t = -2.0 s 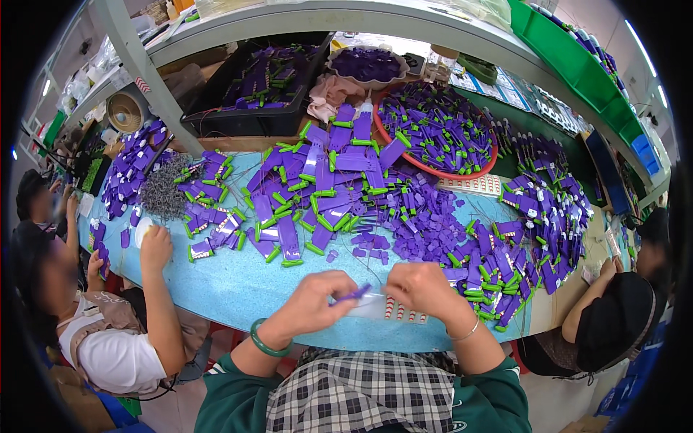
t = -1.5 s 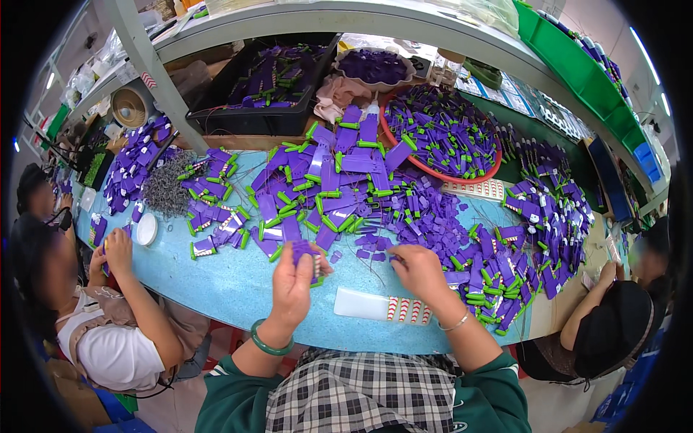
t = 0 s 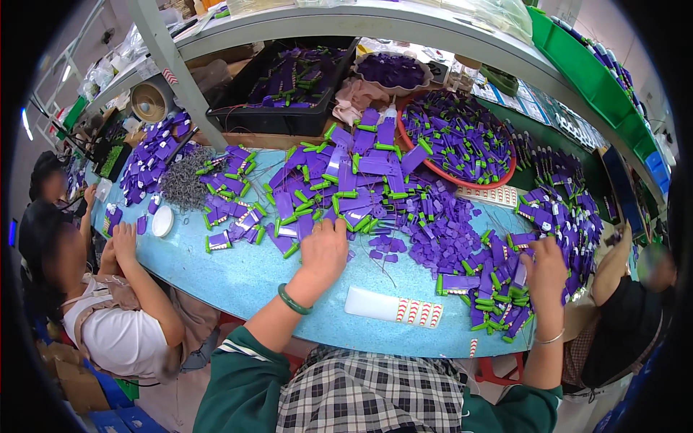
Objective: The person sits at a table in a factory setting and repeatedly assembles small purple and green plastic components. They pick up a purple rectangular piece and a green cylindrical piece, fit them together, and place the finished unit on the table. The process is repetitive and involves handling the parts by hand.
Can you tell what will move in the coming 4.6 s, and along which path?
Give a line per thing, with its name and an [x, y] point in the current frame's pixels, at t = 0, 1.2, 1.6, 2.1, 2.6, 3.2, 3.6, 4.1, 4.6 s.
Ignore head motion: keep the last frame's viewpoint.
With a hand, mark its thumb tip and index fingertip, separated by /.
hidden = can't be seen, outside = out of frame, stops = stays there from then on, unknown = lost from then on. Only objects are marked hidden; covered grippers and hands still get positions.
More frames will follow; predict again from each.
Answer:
purple toy knife body with green end: hidden [376, 286] [387, 285] [389, 287] [388, 292] [394, 295] [401, 306] [390, 308] [404, 322]
red and white chevron sticker: [401, 311] [395, 292] [403, 290] [403, 291] [401, 297] [407, 296] [398, 304] [403, 305] [415, 319]
left hand: [340, 242]/[336, 231] [393, 298]/[392, 297] [387, 294]/[397, 276] [389, 301]/[401, 277] [393, 311]/[402, 288] [402, 309]/[408, 296] [402, 296]/[406, 320] [395, 306]/[393, 300] [391, 319]/[393, 325]
right hand: [523, 258]/[527, 251] [405, 298]/[413, 291] [399, 299]/[405, 299] [398, 301]/[405, 299] [398, 304]/[404, 304] [407, 300]/[414, 298] [386, 316]/[390, 294] [422, 289]/[411, 280] [401, 297]/[402, 305]

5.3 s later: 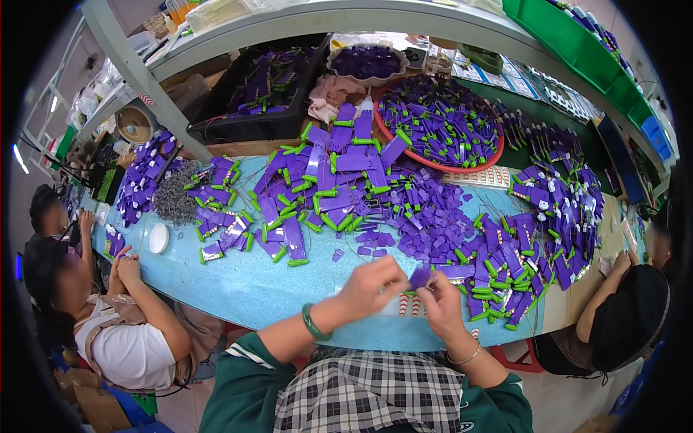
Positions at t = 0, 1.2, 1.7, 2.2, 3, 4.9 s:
purple toy knife body with green end: [419, 280] [404, 292] [381, 292] [372, 294] [361, 272] hidden
white sticker backing sheet: [390, 305] [390, 305] [390, 305] [390, 305] [390, 305] [376, 305]
small purple blade insert with green tip: [398, 286] [383, 283] [391, 288] hidden hidden hidden
left hand: [401, 284]/[398, 278] [379, 288]/[380, 278] [388, 297]/[391, 290] [378, 305]/[376, 297] [367, 275]/[371, 276] [325, 286]/[332, 275]
right hand: [418, 292]/[418, 285] [409, 301]/[408, 283] [390, 311]/[393, 288] [388, 298]/[392, 293] [393, 276]/[389, 270] [405, 301]/[406, 294]

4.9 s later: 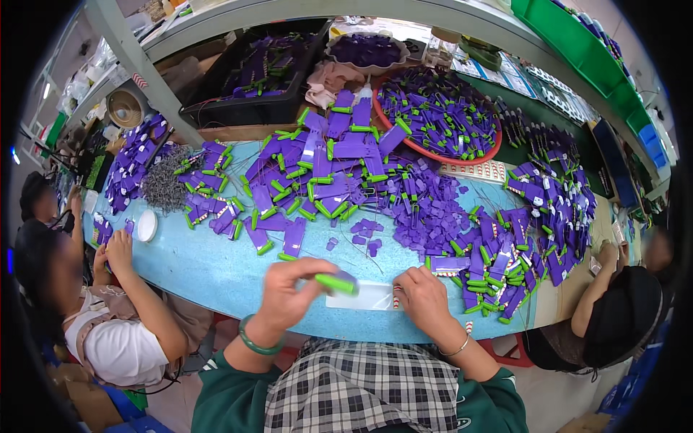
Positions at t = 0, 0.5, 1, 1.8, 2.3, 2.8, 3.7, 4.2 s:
purple toy knife body with green end: [339, 283] [369, 279] [366, 276] [372, 275] [373, 277] [376, 285] [379, 298] [388, 312]
red and white chevron sticker: [396, 300] [385, 299] [389, 279] [387, 279] [387, 283] [386, 289] [391, 299] [401, 310]
left hand: [322, 274]/[329, 263] [377, 285]/[377, 279] [385, 288]/[385, 292] [374, 283]/[386, 265] [385, 295]/[391, 276] [377, 284]/[390, 290] [372, 298]/[373, 299] [370, 308]/[376, 309]
right hand: [399, 292]/[401, 285] [390, 292]/[391, 288] [404, 283]/[409, 266] [384, 289]/[390, 287] [384, 291]/[392, 291] [377, 297]/[391, 275] [391, 280]/[390, 284] [380, 287]/[375, 304]

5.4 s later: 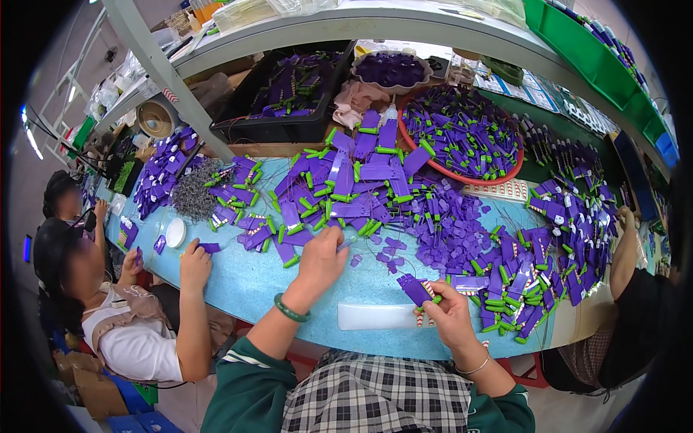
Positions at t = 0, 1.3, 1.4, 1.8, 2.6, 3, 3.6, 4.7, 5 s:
purple toy knife body with green end: [417, 290] [386, 304] [388, 309] [288, 256] [396, 302] [399, 309] hidden hidden hidden
purple toy knife body with green end: [317, 255] [317, 255] [317, 255] [317, 255] [317, 255] [317, 255] [324, 250] [384, 292] [390, 286]
red and white chevron sticker: [428, 288] hidden hidden [300, 255] hidden hidden hidden hidden hidden
red and white chevron sticker: [420, 318] [420, 318] [420, 318] [420, 318] [420, 318] [420, 318] [420, 318] [404, 294] [409, 290]
small purple blade insert with green tip: [342, 246] [398, 306] hidden hidden hidden hidden hidden hidden hidden
small purple plastic cap: hidden hidden hidden [396, 262] [405, 294] [403, 304] hidden hidden hidden
left hand: [346, 250]/[342, 238] [398, 315]/[395, 308] [398, 317]/[396, 308] [295, 248]/[299, 241] [404, 310]/[400, 302] [410, 314]/[409, 316] [323, 266]/[323, 255] [400, 302]/[400, 305] [390, 292]/[397, 283]
right hand: [422, 305]/[419, 286] [409, 316]/[408, 300] [399, 317]/[402, 308] [403, 265]/[406, 259] [406, 299]/[413, 292] [406, 302]/[411, 301] [450, 306]/[453, 292] [408, 303]/[412, 297] [408, 300]/[413, 297]

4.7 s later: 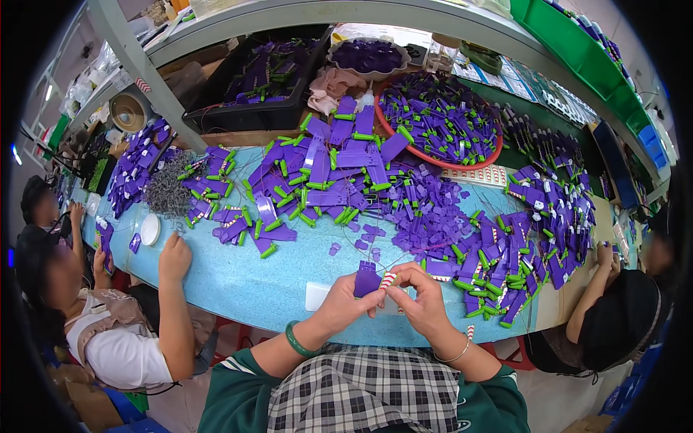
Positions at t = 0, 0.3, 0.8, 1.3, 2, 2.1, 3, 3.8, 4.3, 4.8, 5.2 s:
purple toy knife body with green end: [366, 280] [372, 274] [371, 274] [371, 278] [385, 299] [387, 300] [385, 313] [444, 249] [423, 268] [387, 304] [367, 300]
red and white chevron sticker: [387, 281] [391, 278] [388, 280] [387, 285] [381, 296] [378, 304] [394, 313] [454, 255] [430, 269] [402, 302] [359, 282]
small purple blade insert with green tip: hidden hidden hidden hidden hidden hidden hidden [416, 220] [401, 254] [392, 300] hidden
left hand: [383, 290]/[383, 293] [372, 280]/[378, 271] [374, 283]/[382, 264] [382, 295]/[387, 274] [385, 287]/[396, 309] [391, 294]/[391, 319] [368, 307]/[374, 310] [423, 231]/[415, 222] [394, 262]/[397, 251] [387, 309]/[389, 303] [376, 306]/[368, 299]
right hand: [390, 291]/[395, 284] [390, 287]/[396, 284] [385, 290]/[390, 286] [384, 292]/[391, 290] [371, 306]/[376, 283] [374, 304]/[374, 292] [375, 288]/[376, 298] [440, 264]/[441, 253] [420, 280]/[426, 257] [403, 314]/[396, 293] [380, 305]/[380, 299]

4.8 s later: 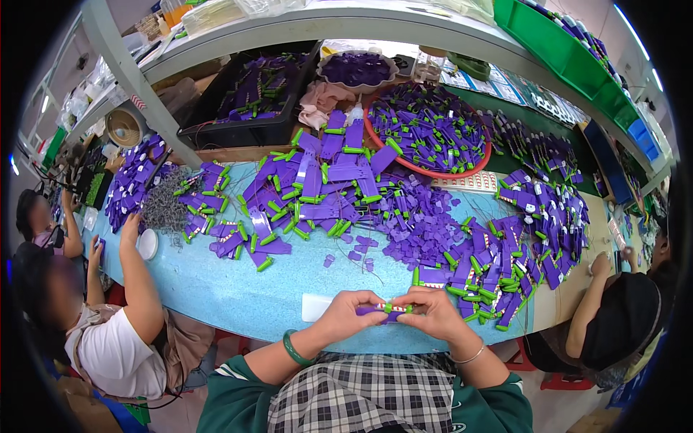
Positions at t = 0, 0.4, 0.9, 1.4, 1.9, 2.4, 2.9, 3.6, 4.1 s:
purple toy knife body with green end: [381, 312] [362, 309] [271, 258] [345, 278] [370, 296] [380, 302] [448, 265] hidden hidden
purple toy knife body with green end: [261, 225] [261, 225] [261, 225] [261, 225] [261, 225] [261, 225] [257, 214] [372, 294] [363, 284]
red and white chevron sticker: [396, 310] [352, 291] [283, 257] hidden hidden hidden hidden hidden hidden
red and white chevron sticker: [396, 311] [396, 311] [396, 311] [396, 311] [396, 311] [396, 311] [396, 311] [389, 313] [386, 288]
small purple plastic cap: hidden hidden [377, 262] [371, 284] [377, 288] hidden hidden hidden hidden
left hand: [382, 317]/[384, 311] [370, 315]/[363, 308] [278, 249]/[278, 244] [363, 280]/[358, 274] [378, 302]/[378, 295] [389, 309]/[386, 302] [267, 221]/[250, 204] [383, 305]/[385, 302] [373, 295]/[378, 287]
right hand: [398, 322]/[390, 301] [374, 314]/[375, 307] [376, 268]/[380, 258] [376, 290]/[376, 285] [380, 292]/[383, 286] [390, 293]/[394, 291] [412, 303]/[414, 288] [393, 301]/[394, 297] [385, 297]/[388, 292]

